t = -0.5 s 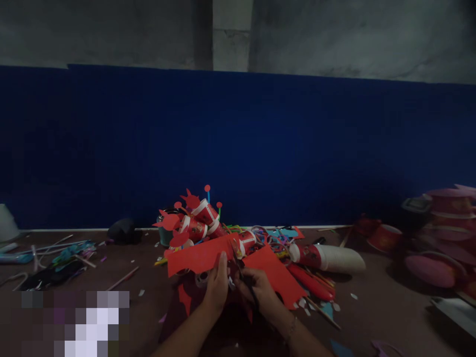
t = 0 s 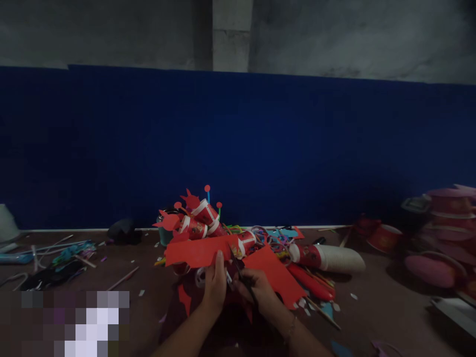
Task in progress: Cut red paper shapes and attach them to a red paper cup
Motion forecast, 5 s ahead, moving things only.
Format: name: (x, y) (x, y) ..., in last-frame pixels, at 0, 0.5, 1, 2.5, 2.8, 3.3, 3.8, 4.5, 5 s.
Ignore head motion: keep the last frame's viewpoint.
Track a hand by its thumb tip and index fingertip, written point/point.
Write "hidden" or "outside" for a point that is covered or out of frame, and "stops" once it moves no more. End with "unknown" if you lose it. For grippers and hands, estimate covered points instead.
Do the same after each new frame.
red paper strip: (199, 252) (200, 249) (200, 246) (234, 229) (241, 232) (241, 232) (241, 232) (242, 234) (247, 237)

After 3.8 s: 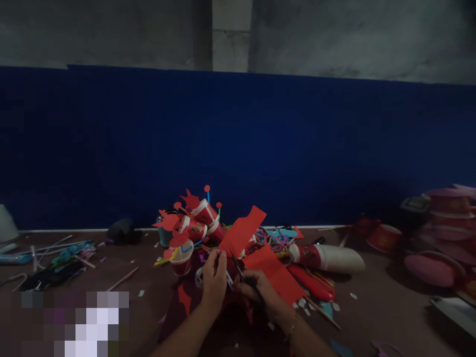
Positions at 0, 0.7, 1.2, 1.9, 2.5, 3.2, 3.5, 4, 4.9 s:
black-handled scissors: (242, 276) (241, 275) (242, 275) (242, 275) (243, 275) (243, 276) (242, 277) (241, 278) (261, 267)
red paper strip: (241, 232) (242, 234) (247, 237) (251, 240) (255, 245) (257, 248) (258, 253) (256, 253) (245, 245)
left hand: (225, 251)/(225, 261) (224, 251)/(224, 261) (226, 253)/(224, 264) (226, 253)/(222, 265) (231, 256)/(226, 268) (230, 256)/(224, 267) (228, 257)/(225, 267) (228, 258)/(223, 270) (230, 264)/(230, 260)
right hand: (232, 287)/(234, 290) (230, 287)/(237, 292) (232, 287)/(237, 290) (232, 286)/(236, 290) (235, 287)/(241, 290) (235, 285)/(236, 290) (234, 287)/(236, 291) (232, 287)/(236, 292) (248, 266)/(249, 260)

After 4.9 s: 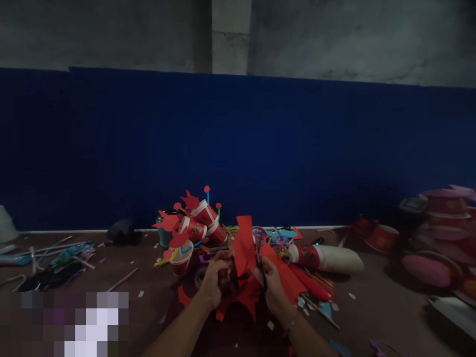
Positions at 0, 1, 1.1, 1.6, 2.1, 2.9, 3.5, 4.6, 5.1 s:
black-handled scissors: (260, 268) (241, 283) (242, 282) (249, 272) (247, 270) (247, 270) (248, 270) (247, 268) (242, 278)
red paper strip: (244, 246) (203, 242) (209, 242) (222, 247) (222, 247) (222, 246) (222, 249) hidden (223, 249)
left hand: (230, 264)/(229, 260) (212, 247)/(217, 264) (217, 248)/(221, 266) (234, 254)/(226, 276) unknown
right hand: (247, 266)/(248, 261) (229, 289)/(231, 289) (231, 285)/(232, 285) (238, 275)/(240, 279) (238, 275)/(237, 274) (237, 275)/(237, 276) (238, 274)/(240, 280) (237, 272)/(238, 276) (230, 286)/(233, 285)

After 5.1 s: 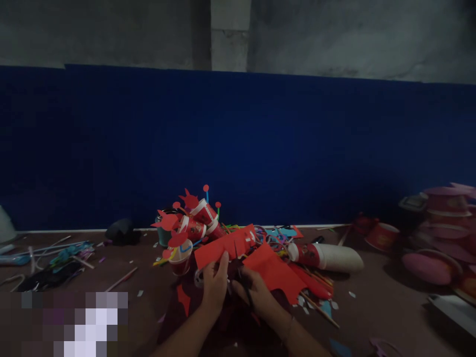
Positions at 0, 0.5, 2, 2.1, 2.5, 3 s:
black-handled scissors: (242, 277) (243, 276) (252, 271) (265, 267) (256, 270) (267, 254)
red paper strip: (222, 248) (224, 248) hidden (213, 265) (216, 273) (221, 284)
right hand: (230, 286)/(232, 284) (231, 279)/(237, 284) (240, 271)/(242, 274) (254, 259)/(254, 262) (246, 265)/(245, 270) (262, 256)/(264, 246)

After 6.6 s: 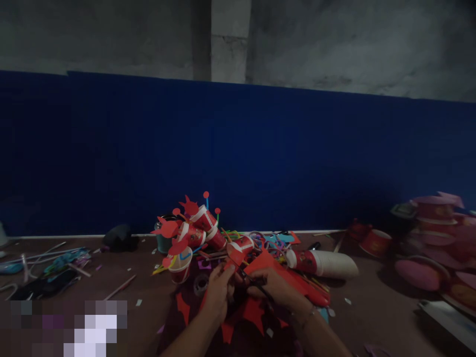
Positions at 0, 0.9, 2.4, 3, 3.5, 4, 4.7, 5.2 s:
black-handled scissors: (249, 281) (260, 267) (243, 276) stops
small red paper cutout: hidden (241, 268) (231, 262) stops
right hand: (248, 292)/(249, 290) (243, 272)/(249, 262) (235, 286)/(237, 284) (235, 287)/(239, 285) (234, 286)/(239, 286) (236, 289)/(238, 287) (236, 288)/(238, 287) (238, 286)/(243, 289)

